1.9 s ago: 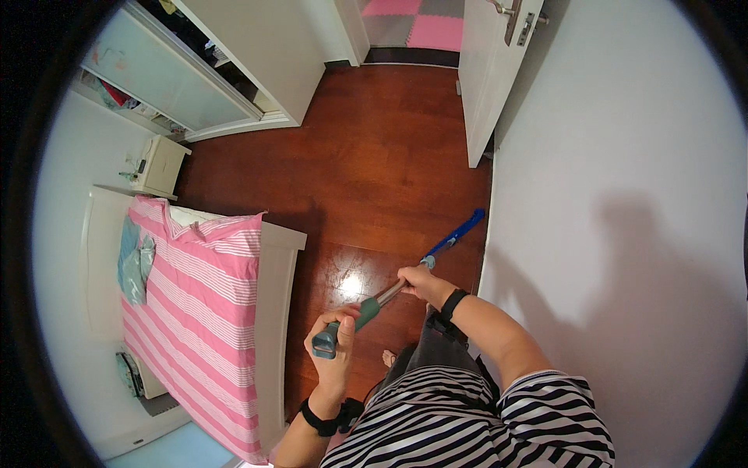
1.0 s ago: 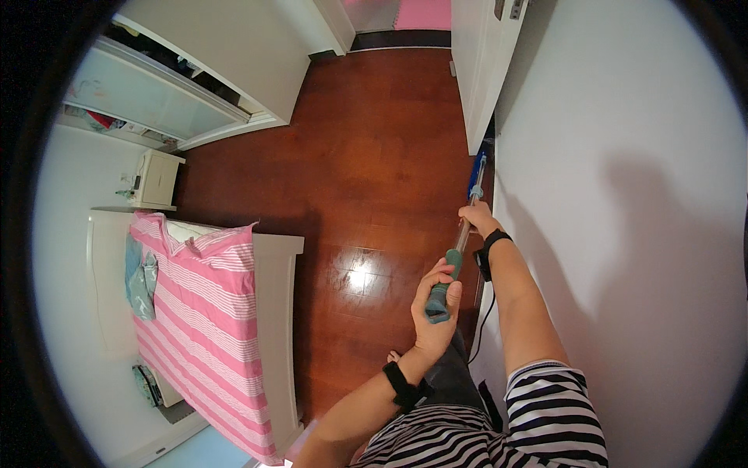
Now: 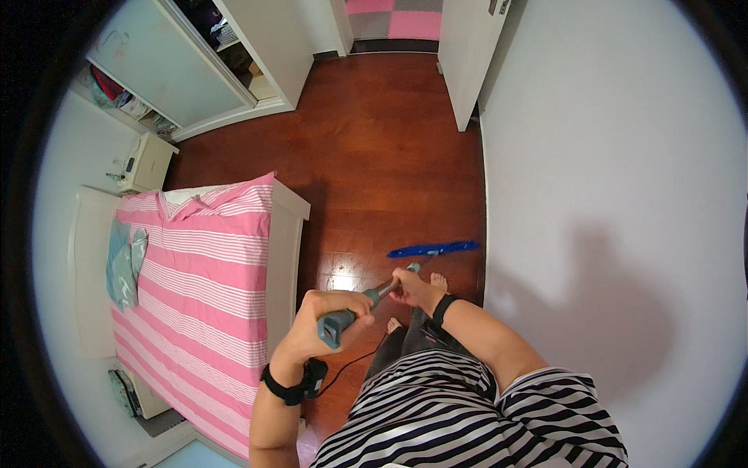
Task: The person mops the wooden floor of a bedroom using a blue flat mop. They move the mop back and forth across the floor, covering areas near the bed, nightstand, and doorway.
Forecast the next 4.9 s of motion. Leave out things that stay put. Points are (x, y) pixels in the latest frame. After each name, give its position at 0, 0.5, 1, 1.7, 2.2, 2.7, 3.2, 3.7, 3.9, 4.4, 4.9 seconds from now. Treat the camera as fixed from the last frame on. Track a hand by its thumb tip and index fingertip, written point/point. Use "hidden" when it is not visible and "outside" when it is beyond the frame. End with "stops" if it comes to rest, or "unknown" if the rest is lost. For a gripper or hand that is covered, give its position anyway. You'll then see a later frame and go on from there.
blue flat mop with teal handle: (387, 289) (389, 291) (446, 239) (408, 305) (388, 339) (368, 334) (420, 320) (342, 347) (357, 345) (444, 268) (360, 286)
left hand: (370, 321)/(363, 317) (367, 337)/(363, 334) (438, 261)/(437, 249) (372, 310)/(380, 310) (353, 352)/(359, 352) (343, 388)/(348, 386) (401, 363)/(402, 362) (327, 393)/(322, 394) (352, 401)/(343, 400) (446, 312)/(435, 307) (346, 331)/(338, 334)
right hand: (391, 273)/(389, 282) (395, 272)/(400, 275) (449, 223)/(448, 227) (420, 291)/(419, 290) (403, 319)/(401, 318) (376, 296)/(379, 299) (428, 294)/(429, 297) (344, 320)/(346, 321) (358, 311)/(362, 313) (449, 241)/(446, 244) (371, 255)/(373, 258)

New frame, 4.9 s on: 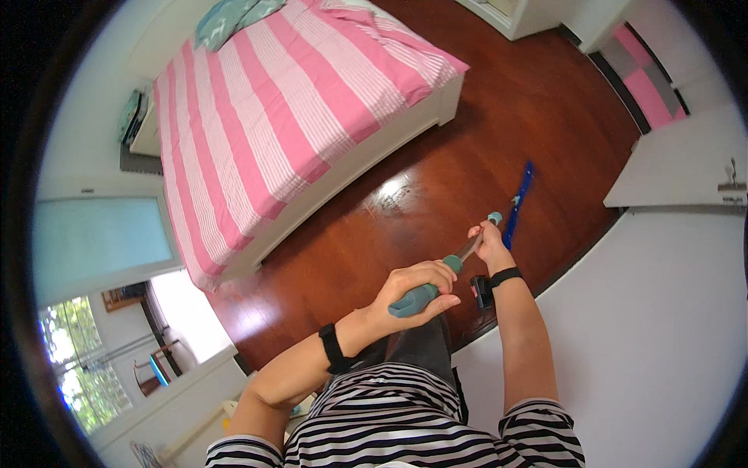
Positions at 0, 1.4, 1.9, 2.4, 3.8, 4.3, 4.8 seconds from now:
blue flat mop with teal handle: (469, 248) (236, 354) (269, 326) (407, 309) (238, 336) (355, 329) (386, 362)
left hand: (459, 302)/(448, 295) (179, 409)/(187, 403) (203, 370)/(189, 346) (348, 349)/(357, 349) (177, 369)/(182, 365) (285, 361)/(292, 362) (331, 413)/(332, 414)
right hand: (481, 221)/(480, 224) (264, 317)/(266, 320) (294, 293)/(301, 293) (435, 274)/(434, 278) (271, 301)/(274, 304) (391, 295)/(394, 297) (422, 322)/(418, 324)

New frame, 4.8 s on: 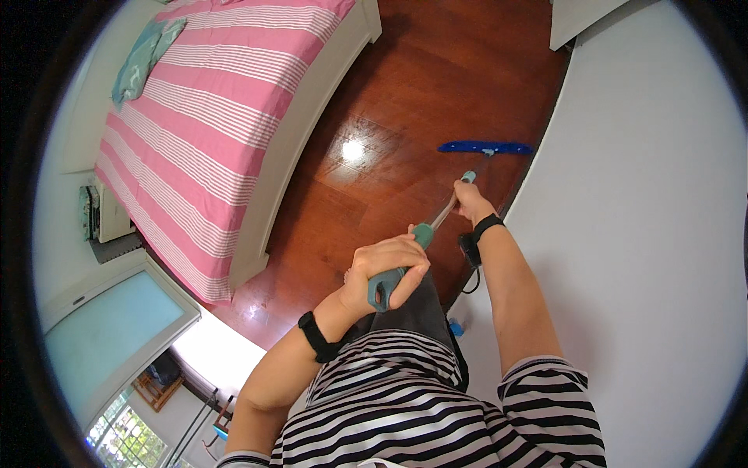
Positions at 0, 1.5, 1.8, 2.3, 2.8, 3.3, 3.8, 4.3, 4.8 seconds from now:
blue flat mop with teal handle: (444, 213) (302, 299) (401, 254) (394, 306) (301, 356) (260, 357) (249, 347) (292, 319) (370, 312)
left hand: (421, 268)/(424, 268) (242, 367)/(250, 363) (354, 314)/(356, 310) (362, 395)/(365, 395) (270, 438)/(269, 437) (232, 435)/(230, 434) (226, 405)/(225, 401) (233, 367)/(235, 362) (332, 385)/(337, 384)
right hand: (454, 182)/(451, 188) (323, 256)/(331, 255) (419, 214)/(422, 217) (412, 255)/(413, 257) (327, 305)/(327, 304) (284, 300)/(287, 302) (262, 300)/(263, 302) (319, 281)/(330, 278) (388, 259)/(389, 263)

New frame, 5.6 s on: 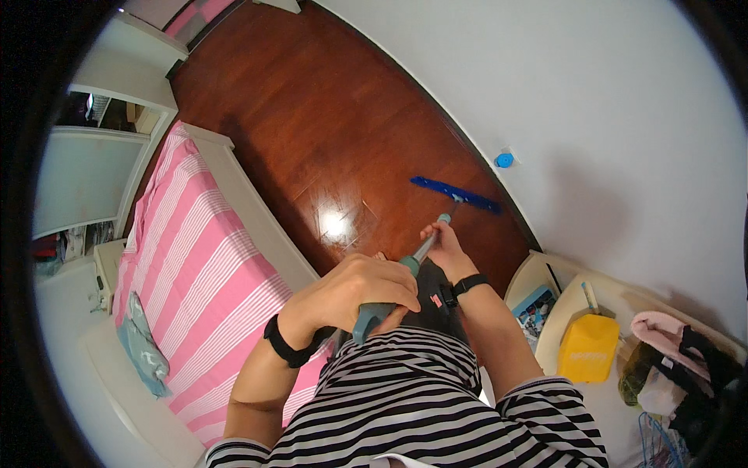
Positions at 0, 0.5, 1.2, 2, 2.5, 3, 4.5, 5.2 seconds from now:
blue flat mop with teal handle: (425, 247) (375, 211) (394, 153) (457, 230) (332, 221) (311, 247) (302, 351) (397, 309)
left hand: (398, 314)/(414, 306) (323, 259)/(301, 235) (349, 159)/(346, 156) (433, 248)/(443, 246) (267, 250)/(272, 250) (230, 261)/(240, 257) (291, 419)/(291, 411) (363, 384)/(369, 378)
right hand: (432, 222)/(436, 227) (390, 181)/(395, 190) (400, 142)/(400, 147) (463, 217)/(462, 221) (354, 200)/(353, 202) (335, 226)/(332, 223) (297, 313)/(302, 318) (399, 263)/(398, 271)

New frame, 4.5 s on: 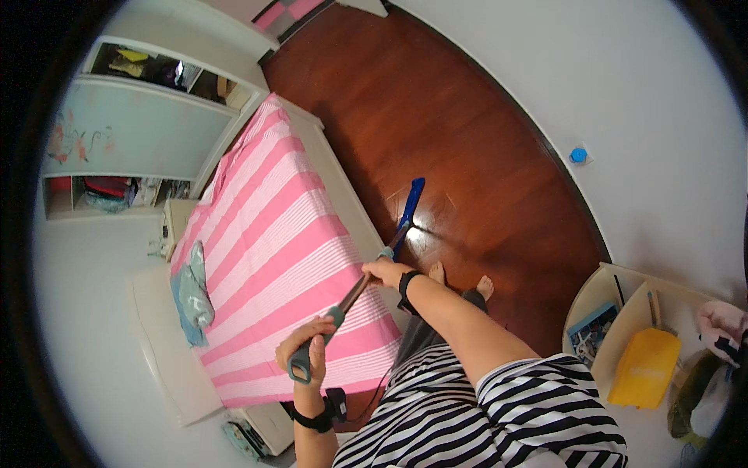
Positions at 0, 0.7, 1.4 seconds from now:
blue flat mop with teal handle: (356, 291) (464, 258) (517, 288)
left hand: (321, 332)/(325, 328) (414, 300)/(422, 296) (499, 314)/(515, 312)
right hand: (361, 268)/(364, 275) (471, 231)/(469, 238) (522, 264)/(518, 267)

